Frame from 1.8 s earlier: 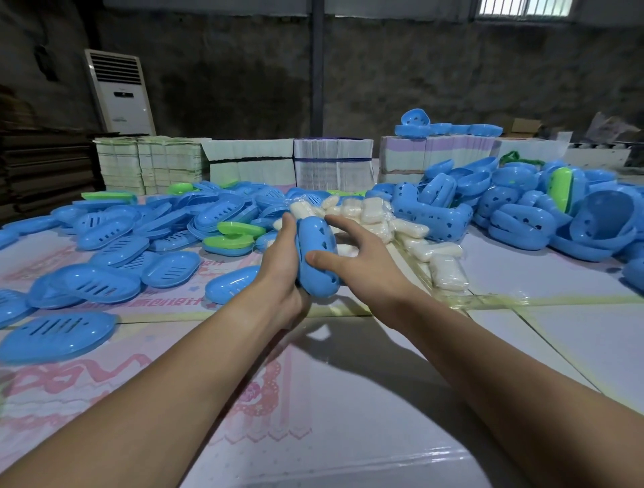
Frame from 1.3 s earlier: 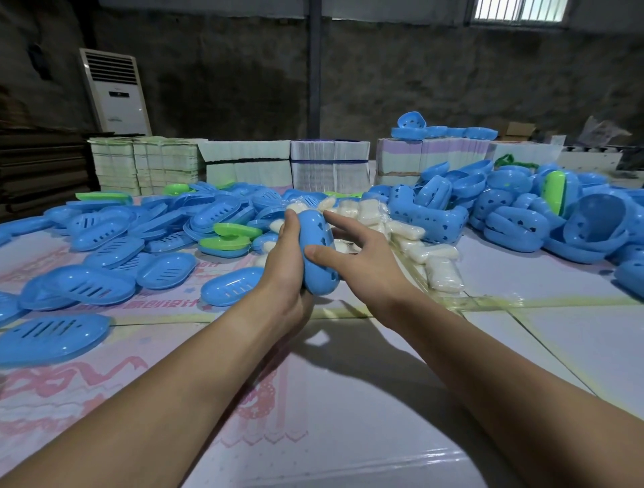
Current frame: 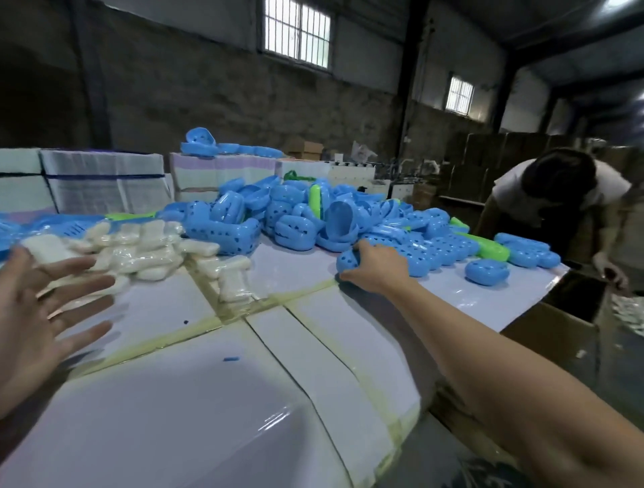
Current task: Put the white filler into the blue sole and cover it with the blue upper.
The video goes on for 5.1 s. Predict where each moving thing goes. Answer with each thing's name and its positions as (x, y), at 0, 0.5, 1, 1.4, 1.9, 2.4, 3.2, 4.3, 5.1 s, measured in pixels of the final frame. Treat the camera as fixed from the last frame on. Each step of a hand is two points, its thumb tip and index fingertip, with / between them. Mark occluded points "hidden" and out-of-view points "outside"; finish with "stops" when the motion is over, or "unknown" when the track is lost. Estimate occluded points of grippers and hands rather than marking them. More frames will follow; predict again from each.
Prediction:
blue slotted sole: outside outside outside outside outside outside outside outside (13, 314)
right hand: (338, 274)/(357, 252) (346, 263)/(363, 253) (231, 228)/(232, 226) (80, 269)/(69, 271) (51, 287)/(40, 287) (33, 313)/(19, 304) (66, 288)/(52, 280) outside/(27, 313) (29, 286)/(17, 271)

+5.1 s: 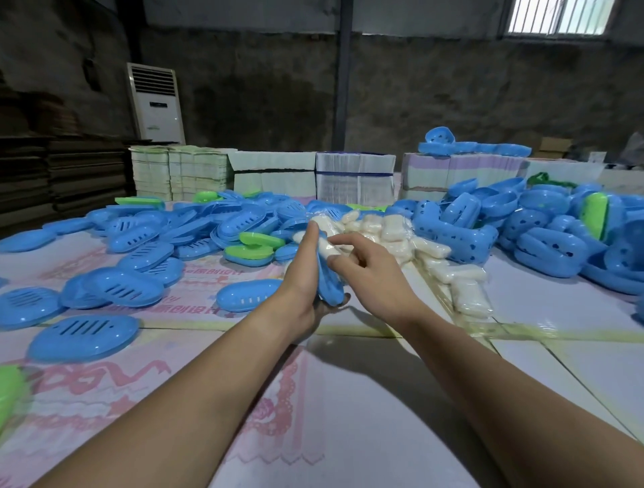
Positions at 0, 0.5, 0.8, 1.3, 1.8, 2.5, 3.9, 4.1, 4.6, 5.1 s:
blue slotted sole: (328, 276) (332, 274) (317, 270) (320, 273) (329, 269) (345, 266) (326, 276) (323, 275) (320, 277) (318, 280)
white wrapped filler: (328, 249) (329, 251) (314, 262) (317, 264) (328, 265) (348, 265) (326, 277) (322, 275) (317, 277) (313, 278)
blue perforated upper: (463, 244) (463, 244) (463, 244) (463, 244) (463, 244) (484, 230) (337, 256) (333, 261) (330, 267) (332, 272)
left hand: (315, 217)/(350, 245) (313, 220)/(353, 243) (292, 221)/(342, 241) (300, 228)/(349, 241) (318, 225)/(353, 239) (361, 259)/(358, 247) (329, 240)/(343, 242) (319, 238)/(339, 246) (317, 237)/(333, 253) (313, 243)/(333, 254)
right hand: (329, 256)/(326, 243) (326, 256)/(333, 243) (328, 274)/(319, 265) (317, 280)/(322, 253) (330, 251)/(331, 246) (455, 244)/(448, 222) (333, 243)/(328, 231) (327, 248)/(329, 236) (322, 257)/(325, 246) (323, 263)/(329, 245)

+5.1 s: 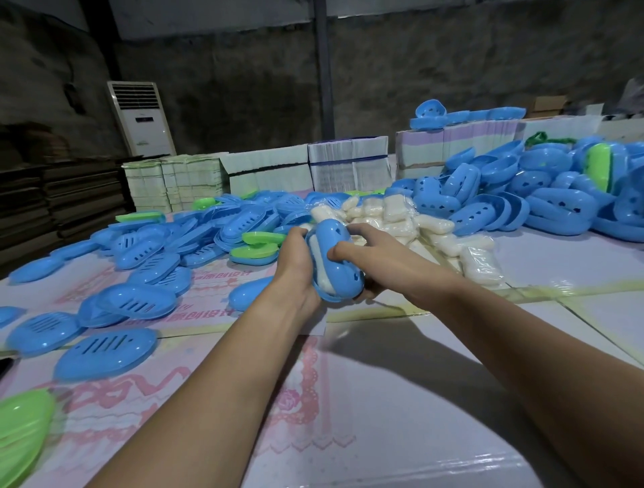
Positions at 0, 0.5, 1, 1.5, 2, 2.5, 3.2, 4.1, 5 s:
blue slotted sole: (326, 268) (325, 264) (330, 255) (332, 255) (334, 254) (331, 254) (334, 255) (323, 255) (331, 256)
white wrapped filler: (320, 266) (315, 247) hidden hidden hidden hidden hidden (327, 252) hidden
left hand: (316, 232)/(337, 241) (307, 225)/(339, 236) (314, 214)/(343, 228) (303, 216)/(319, 214) (309, 215)/(324, 219) (319, 203)/(339, 207) (320, 204)/(337, 202) (323, 213)/(348, 217) (329, 211)/(345, 209)
right hand: (328, 251)/(332, 233) (325, 248)/(333, 238) (335, 246)/(330, 229) (334, 249)/(335, 223) (338, 244)/(339, 219) (329, 244)/(339, 219) (334, 242)/(339, 217) (340, 236)/(336, 230) (333, 242)/(331, 227)

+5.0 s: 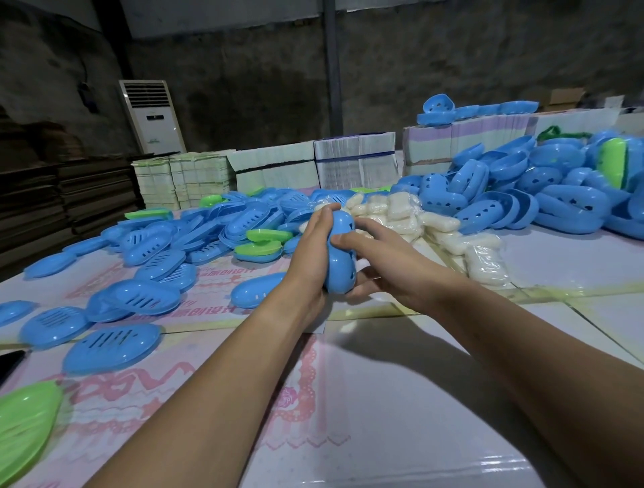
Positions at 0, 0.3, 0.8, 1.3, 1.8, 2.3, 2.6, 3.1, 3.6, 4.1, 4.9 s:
blue slotted sole: (332, 255) (332, 249) (342, 243) (537, 245) (639, 266) outside stops
blue perforated upper: (341, 253) (341, 247) (351, 240) (540, 240) (639, 258) outside stops
blue slotted sole: (160, 266) (160, 266) (160, 266) (160, 266) (160, 266) (160, 266) (160, 266) (160, 266) (160, 268) (160, 271) (274, 228)
left hand: (330, 209)/(346, 207) (321, 198)/(344, 197) (314, 192)/(344, 186) (333, 199)/(362, 206) (340, 203)/(375, 218) (339, 213)/(370, 226) (337, 211)/(363, 222) (299, 234)/(304, 218) (217, 258)/(194, 239) (194, 261)/(172, 254) (268, 216)/(293, 219)
right hand: (333, 240)/(332, 225) (335, 235)/(330, 219) (335, 240)/(342, 199) (520, 246)/(553, 213) (613, 264)/outside (570, 238)/(585, 224) (424, 214)/(426, 205) (339, 255)/(329, 245) (317, 272)/(305, 261) (310, 276)/(297, 265) (332, 245)/(331, 225)

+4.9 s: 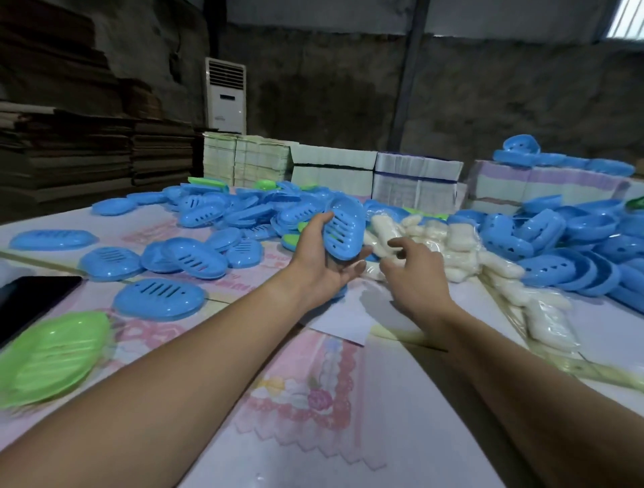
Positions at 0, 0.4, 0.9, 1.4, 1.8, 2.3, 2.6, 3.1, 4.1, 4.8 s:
blue slotted sole: (344, 227) (343, 232) (340, 233) (345, 238) (352, 245) (376, 259) (391, 265) (409, 270) (374, 260) (376, 274)
white wrapped filler: (386, 229) (386, 229) (384, 236) (339, 230) (342, 243) (364, 260) (373, 266) (381, 272) (361, 261) (361, 280)
blue perforated upper: (546, 271) (546, 271) (546, 271) (546, 271) (546, 271) (546, 271) (549, 266) (557, 259) (398, 237) (387, 259)
left hand: (334, 215)/(357, 224) (335, 220)/(359, 230) (318, 210)/(352, 224) (332, 215)/(347, 220) (346, 218)/(369, 226) (377, 251)/(375, 235) (389, 256)/(387, 240) (400, 261)/(399, 245) (374, 248)/(374, 233) (387, 265)/(389, 247)
right hand: (387, 260)/(389, 240) (376, 248)/(378, 240) (387, 237)/(386, 218) (356, 238)/(344, 225) (353, 247)/(336, 227) (465, 240)/(464, 220) (533, 276)/(536, 269) (542, 259)/(545, 262) (383, 242)/(411, 219) (379, 248)/(382, 232)

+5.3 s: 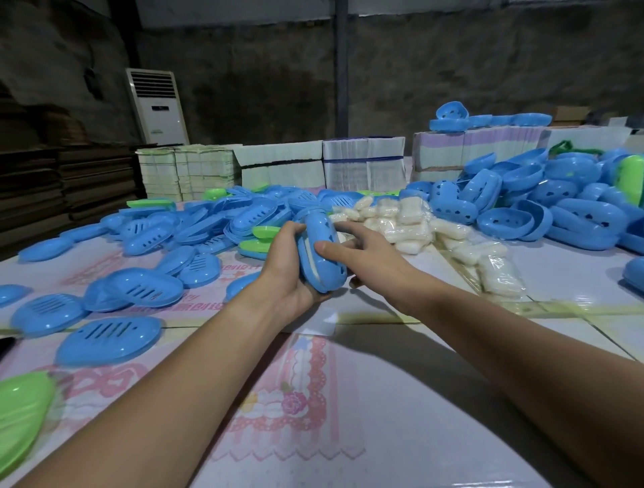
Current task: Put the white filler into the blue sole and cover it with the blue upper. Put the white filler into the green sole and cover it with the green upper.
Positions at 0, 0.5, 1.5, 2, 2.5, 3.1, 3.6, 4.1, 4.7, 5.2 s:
blue slotted sole: (313, 258) (318, 253) (366, 236) (596, 280) outside hidden hidden hidden hidden hidden
blue perforated upper: (325, 251) (324, 250) (371, 230) (604, 272) outside hidden hidden hidden hidden hidden
green slotted sole: (267, 232) (267, 232) (267, 232) (267, 232) (267, 232) (267, 232) (267, 232) (267, 232) (276, 235) (279, 220)
left hand: (308, 228)/(336, 235) (299, 216)/(331, 228) (313, 203)/(339, 209) (315, 202)/(350, 217) (299, 223)/(321, 230) (329, 217)/(351, 230) (316, 240)/(331, 237) (247, 238)/(252, 223) (263, 238)/(255, 253) (280, 237)/(272, 229)
right hand: (317, 243)/(324, 225) (318, 248)/(323, 224) (349, 231)/(365, 203) (567, 283)/(609, 250) (597, 274)/(638, 257) (438, 213)/(440, 207) (341, 240)/(333, 238) (329, 254)/(318, 248) (317, 262)/(307, 255) (334, 255)/(323, 250)

